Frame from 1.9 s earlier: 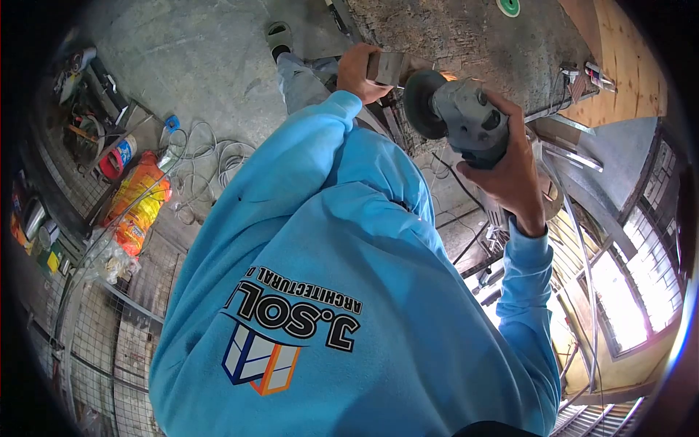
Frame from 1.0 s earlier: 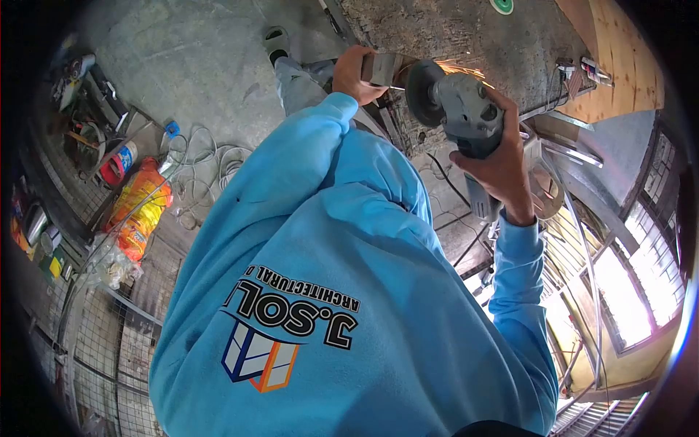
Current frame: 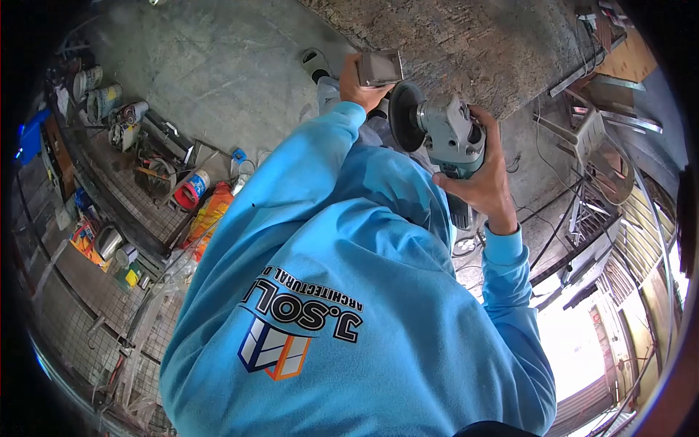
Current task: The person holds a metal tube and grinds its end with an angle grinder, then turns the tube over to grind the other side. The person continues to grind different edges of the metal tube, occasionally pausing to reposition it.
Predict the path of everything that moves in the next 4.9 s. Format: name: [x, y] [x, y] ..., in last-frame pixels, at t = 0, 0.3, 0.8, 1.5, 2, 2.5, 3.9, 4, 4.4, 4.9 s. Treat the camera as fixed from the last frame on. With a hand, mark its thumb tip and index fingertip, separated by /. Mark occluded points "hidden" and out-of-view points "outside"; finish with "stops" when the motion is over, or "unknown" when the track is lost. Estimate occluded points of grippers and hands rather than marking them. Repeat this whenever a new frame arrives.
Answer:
grey-green angle grinder: [450, 139] [450, 125] [457, 118] [455, 116] [453, 115] [450, 114] [440, 123] [442, 116] [443, 111] [439, 123]
right hand: [441, 174]/[468, 108] [440, 162]/[463, 92] [443, 160]/[462, 87] [443, 155]/[459, 82] [440, 155]/[456, 81] [441, 153]/[457, 79] [431, 160]/[457, 92] [434, 151]/[459, 83] [437, 150]/[457, 78] [437, 163]/[456, 92]

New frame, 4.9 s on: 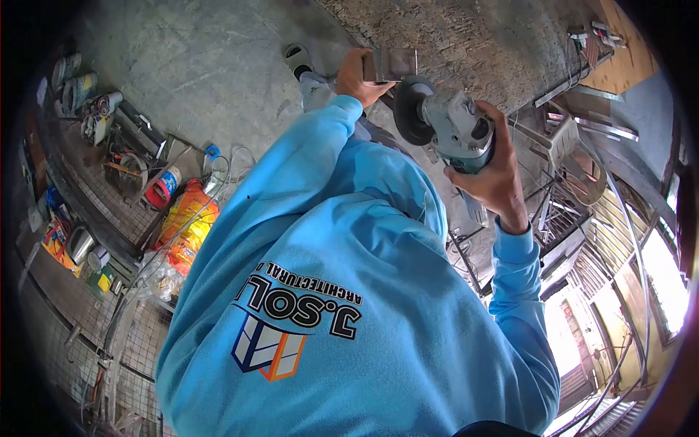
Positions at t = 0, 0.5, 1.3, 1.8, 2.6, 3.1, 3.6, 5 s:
square metal tube: [389, 66] [383, 66] [383, 67] [390, 68] [378, 65] [377, 65] stops
grey-green angle grinder: [455, 131] [459, 102] [459, 97] [463, 141] [455, 123] [458, 127] [457, 135] [456, 107]
right hand: [450, 167]/[474, 105] [463, 137]/[476, 73] [468, 131]/[476, 66] [462, 179]/[481, 111] [445, 158]/[470, 98] [453, 163]/[475, 99] [450, 170]/[471, 107] [452, 138]/[475, 81]

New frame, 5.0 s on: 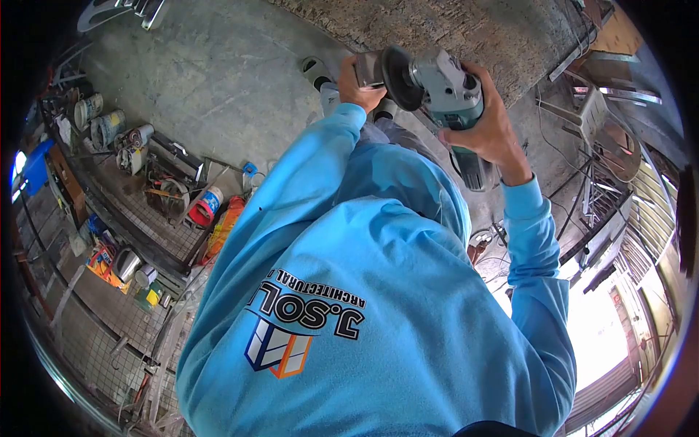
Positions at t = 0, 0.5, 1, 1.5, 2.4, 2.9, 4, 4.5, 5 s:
square metal tube: [370, 70] [382, 68] [377, 57] [377, 62] [361, 50] [368, 51] stops
grey-green angle grinder: [446, 97] [448, 135] [451, 136] [474, 146] [422, 111] [420, 107] [414, 79] [419, 69] [421, 60]
left hand: [389, 81]/[363, 57] [392, 81]/[360, 57] [380, 79]/[358, 47] [383, 79]/[355, 51] [376, 63]/[351, 44] stops
right hand: [447, 130]/[460, 65] [454, 170]/[464, 106] [455, 168]/[468, 108] [468, 175]/[498, 120] [427, 147]/[440, 81] [429, 151]/[435, 73] [431, 123]/[418, 41] [432, 114]/[420, 30] [435, 108]/[419, 24]

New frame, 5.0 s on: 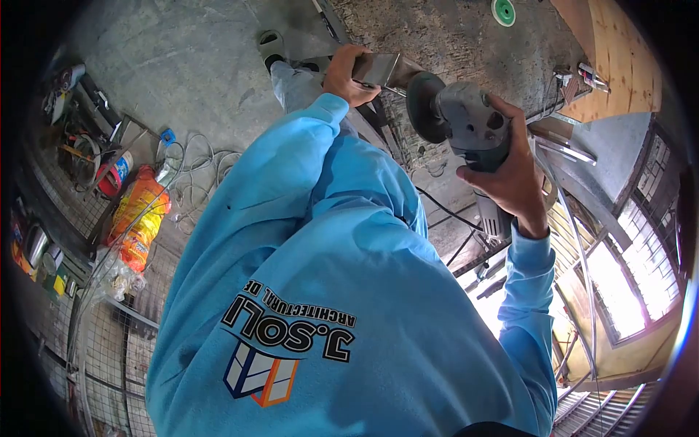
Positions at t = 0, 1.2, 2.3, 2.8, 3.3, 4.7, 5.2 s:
grey-green angle grinder: [471, 128] [457, 143] [450, 163] [456, 131] [447, 137] [439, 152] [443, 148]
right hand: [463, 170]/[487, 99] [455, 186]/[474, 109] [439, 200]/[476, 138] [440, 168]/[481, 112] [433, 169]/[472, 120] [428, 185]/[464, 132] [430, 182]/[466, 130]

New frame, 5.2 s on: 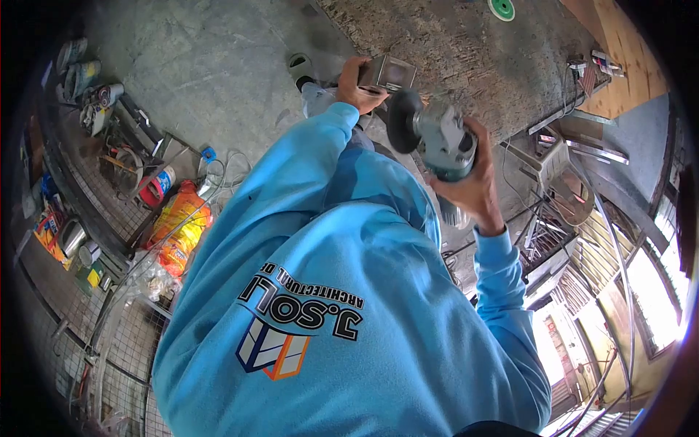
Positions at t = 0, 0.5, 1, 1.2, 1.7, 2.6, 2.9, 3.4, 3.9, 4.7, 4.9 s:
square metal tube: [388, 74] [388, 75] [384, 73] [384, 73] [385, 76] [375, 75] [371, 73] [377, 69] [380, 67] [378, 70] [384, 69]
grey-green angle grinder: [441, 139] [436, 147] [441, 130] [440, 133] [436, 154] [439, 132] [443, 123] [439, 154] [438, 126] [442, 121] [436, 135]
right hand: [434, 174]/[462, 118] [428, 181]/[458, 127] [432, 162]/[462, 109] [431, 166]/[461, 112] [429, 183]/[460, 128] [426, 164]/[462, 110] [429, 156]/[461, 105] [427, 188]/[458, 133] [424, 162]/[458, 108] [430, 154]/[461, 101] [427, 167]/[457, 110]

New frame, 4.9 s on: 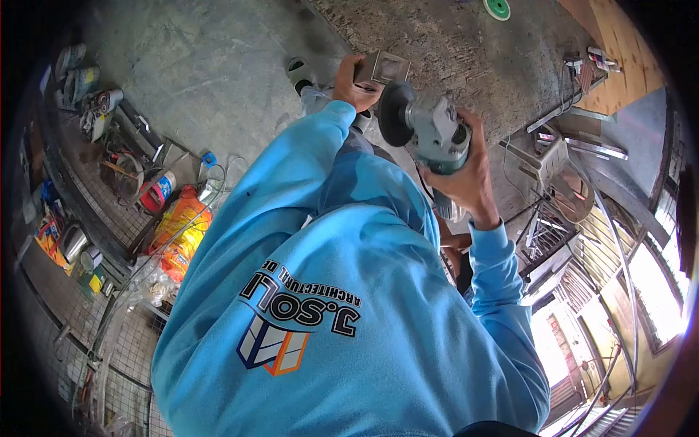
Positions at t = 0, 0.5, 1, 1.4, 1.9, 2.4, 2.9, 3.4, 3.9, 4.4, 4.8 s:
square metal tube: [382, 71] [380, 70] [375, 71] [376, 70] [374, 71] [374, 71] [374, 70] [383, 69] [377, 82] [395, 87] [387, 84]
grey-green angle grinder: [436, 134] [440, 122] [442, 115] [444, 110] [445, 106] [444, 113] [444, 109] [440, 162] [457, 168] [458, 170] [461, 161]
left hand: [377, 81]/[362, 59] [377, 79]/[361, 59] [378, 83]/[363, 59] [379, 83]/[364, 59] [380, 81]/[366, 61] [383, 85]/[365, 59] [383, 83]/[364, 59] [380, 83]/[365, 58] [372, 100]/[374, 63] [397, 97]/[384, 68] [388, 100]/[381, 66]
right hand: [428, 167]/[455, 110] [433, 157]/[461, 100] [437, 154]/[458, 92] [441, 149]/[463, 87] [438, 144]/[463, 85] [430, 146]/[459, 94] [428, 143]/[460, 91] [430, 198]/[459, 143] [445, 198]/[479, 151] [446, 199]/[481, 152] [454, 194]/[484, 138]

